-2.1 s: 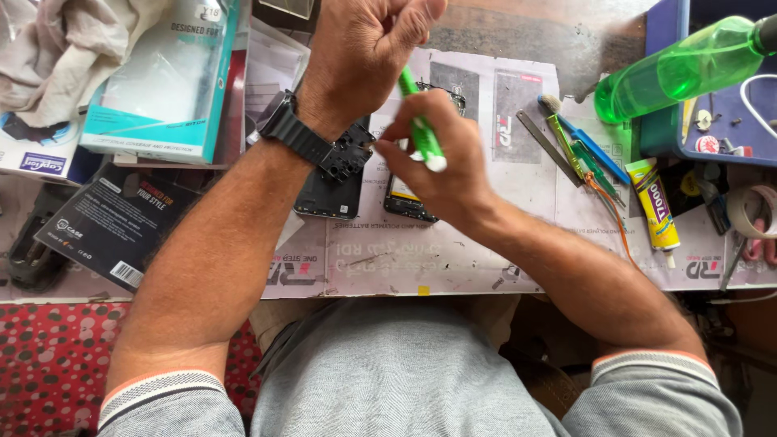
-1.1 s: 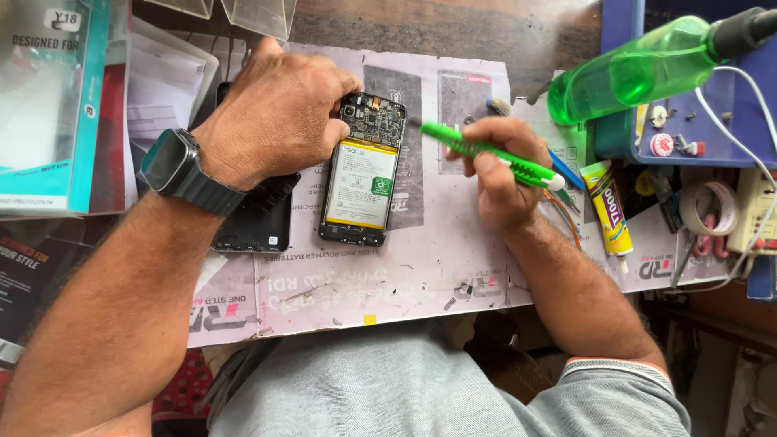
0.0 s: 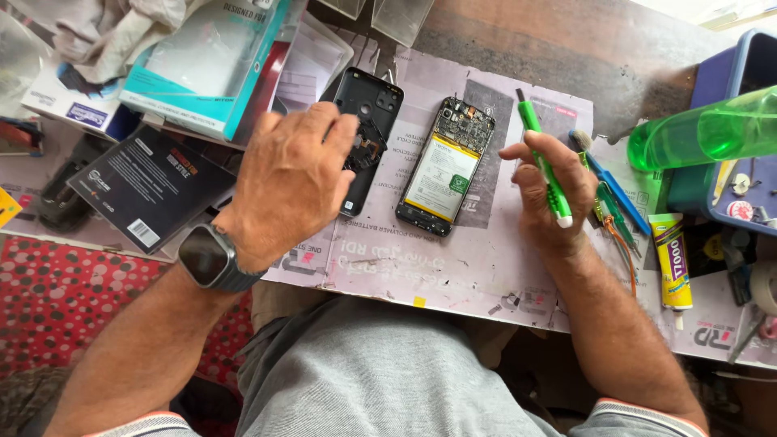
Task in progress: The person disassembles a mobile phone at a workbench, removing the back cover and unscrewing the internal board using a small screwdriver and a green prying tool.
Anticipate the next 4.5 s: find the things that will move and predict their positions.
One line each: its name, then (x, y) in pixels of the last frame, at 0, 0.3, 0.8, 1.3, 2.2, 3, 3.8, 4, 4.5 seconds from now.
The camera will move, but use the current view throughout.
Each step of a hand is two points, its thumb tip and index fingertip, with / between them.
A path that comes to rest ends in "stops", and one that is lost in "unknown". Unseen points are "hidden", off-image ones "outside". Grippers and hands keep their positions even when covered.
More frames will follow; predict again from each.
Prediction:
green utility knife: (544, 160) (512, 169) (452, 109) (452, 167) (499, 153) (567, 146) (569, 134) (541, 147) (523, 151)
opened smartphone with exposed battery: (444, 166) (444, 166) (436, 169) (462, 185) (461, 186) (453, 186) (453, 186) (458, 179) (459, 171)
small black plastic motherboard cover: (362, 147) (362, 147) (371, 157) (347, 133) (346, 154) stops
left hand: (353, 178)/(352, 123) (357, 175)/(352, 115) (365, 184)/(365, 113) (350, 158)/(312, 34) (347, 183)/(346, 71) (438, 172)/(423, 138) (451, 184)/(426, 154) (454, 186)/(429, 159) (462, 190)/(437, 148)
right hand: (522, 168)/(530, 138) (483, 179)/(491, 148) (418, 159)/(440, 91) (424, 182)/(426, 147) (465, 174)/(479, 134) (543, 142)/(540, 128) (543, 122)/(530, 116) (506, 148)/(521, 118) (478, 189)/(516, 119)

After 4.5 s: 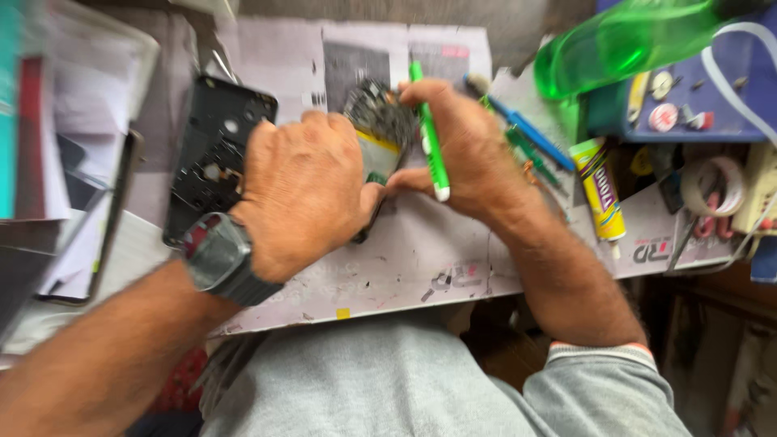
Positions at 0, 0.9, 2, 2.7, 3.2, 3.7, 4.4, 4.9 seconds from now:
green utility knife: (429, 131) (424, 134) (414, 120) (435, 136) (433, 134) (457, 144) (478, 155) (483, 146)
left hand: (373, 190)/(328, 148) (374, 188)/(339, 134) (367, 169)/(335, 118) (383, 191)/(345, 135) (377, 181)/(349, 126) (365, 175)/(352, 134) (362, 155)/(351, 125) (358, 149)/(340, 125)
right hand: (391, 184)/(410, 97) (393, 195)/(408, 111) (379, 163)/(403, 95) (398, 197)/(419, 114) (400, 195)/(420, 112) (422, 183)/(432, 126) (449, 157)/(448, 140) (460, 154)/(455, 137)

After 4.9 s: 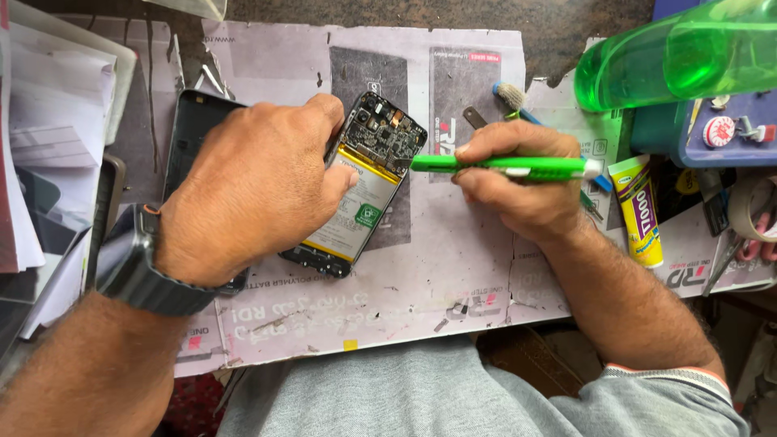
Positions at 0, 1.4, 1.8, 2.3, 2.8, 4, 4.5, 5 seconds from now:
green utility knife: (501, 166) (488, 156) (490, 154) (486, 148) (482, 153) (492, 166) (493, 159) (480, 177)
left hand: (348, 171)/(326, 141) (334, 172)/(314, 161) stops
right hand: (472, 174)/(467, 153) (487, 157)/(489, 143) (485, 155)/(489, 143) (489, 141)/(488, 139) (482, 152)/(486, 137) (506, 162)/(506, 158) (508, 152)/(505, 152) (480, 182)/(488, 167)

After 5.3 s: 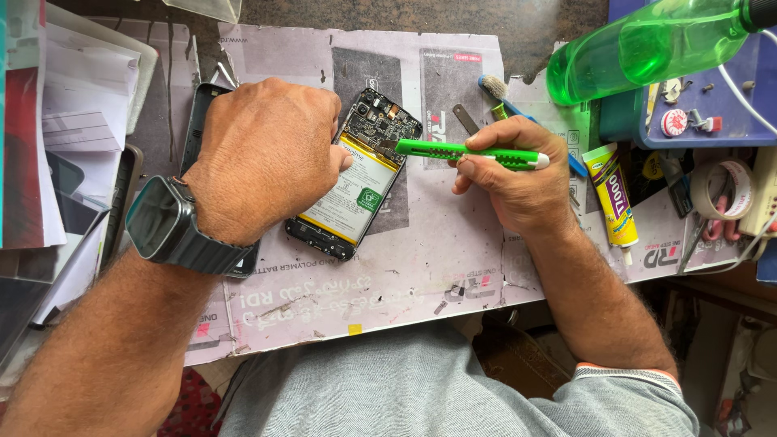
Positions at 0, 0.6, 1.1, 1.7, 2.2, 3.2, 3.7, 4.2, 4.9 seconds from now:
green utility knife: (467, 153) (460, 141) (450, 150) (451, 150) (452, 147) (485, 133) (466, 151) (465, 148) (460, 161)
left hand: (346, 157)/(318, 140) (344, 159)/(317, 139) (344, 160)/(318, 138) (343, 160)/(318, 138) (343, 159)/(318, 140) (345, 155)/(363, 125) (341, 150)/(354, 123) (343, 151)/(354, 123) (343, 152)/(359, 129)
right hand: (468, 163)/(475, 145) (466, 144)/(470, 132) (454, 158)/(459, 139) (454, 158)/(459, 139) (458, 150)/(460, 137) (487, 134)/(489, 123) (464, 157)/(472, 142) (466, 155)/(471, 137) (457, 176)/(465, 153)

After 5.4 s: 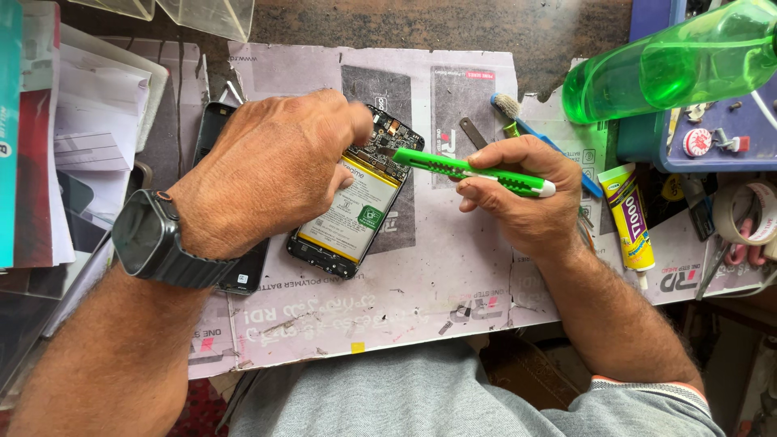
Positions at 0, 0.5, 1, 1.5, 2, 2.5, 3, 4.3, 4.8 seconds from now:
green utility knife: (470, 171) (464, 171) (467, 178) (469, 183) (469, 186) (485, 189) (483, 193) (489, 195) (510, 196)
opened smartphone with exposed battery: (354, 192) (359, 194) (358, 206) (357, 209) (357, 210) (358, 207) stops
left hand: (352, 171)/(358, 141) (358, 171)/(346, 135) (351, 182)/(346, 151) (346, 185)/(355, 161) (350, 191)/(363, 164) (353, 191)/(365, 175) (352, 184)/(366, 174) stops
right hand: (470, 186)/(478, 164) (465, 184)/(473, 161) (467, 191)/(475, 168) (467, 195)/(474, 173) (469, 198)/(476, 176) (479, 198)/(487, 179) (477, 203)/(486, 182) (479, 206)/(489, 185) (498, 207)/(508, 183)

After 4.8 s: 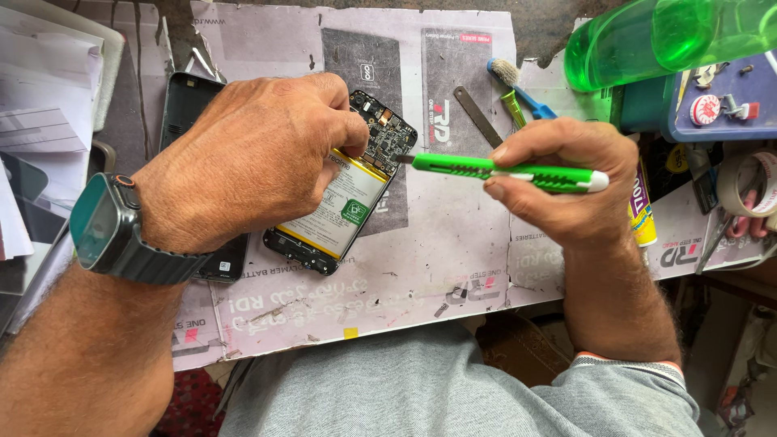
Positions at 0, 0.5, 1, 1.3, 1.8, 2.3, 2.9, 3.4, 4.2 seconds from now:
green utility knife: (505, 171) (487, 187) (450, 234) (449, 236) (443, 233) (432, 239) (428, 241) (426, 241) (416, 248)
opened smartphone with exposed battery: (341, 182) (341, 182) (340, 184) (340, 184) (342, 184) (342, 185) (340, 186) (338, 183) (328, 201)
left hand: (337, 159)/(354, 149) (339, 161)/(354, 151) (323, 157)/(340, 129) (325, 159)/(337, 124) (332, 161)/(327, 124) (332, 160)/(324, 129) (330, 162)/(326, 126) (331, 162)/(325, 121) (339, 172)/(330, 112)
right hand: (492, 183)/(502, 157) (472, 195)/(482, 173) (445, 246)/(440, 240) (447, 252)/(440, 242) (455, 271)/(434, 247) (447, 282)/(427, 261) (443, 284)/(424, 264) (441, 284)/(423, 264) (424, 282)/(426, 281)

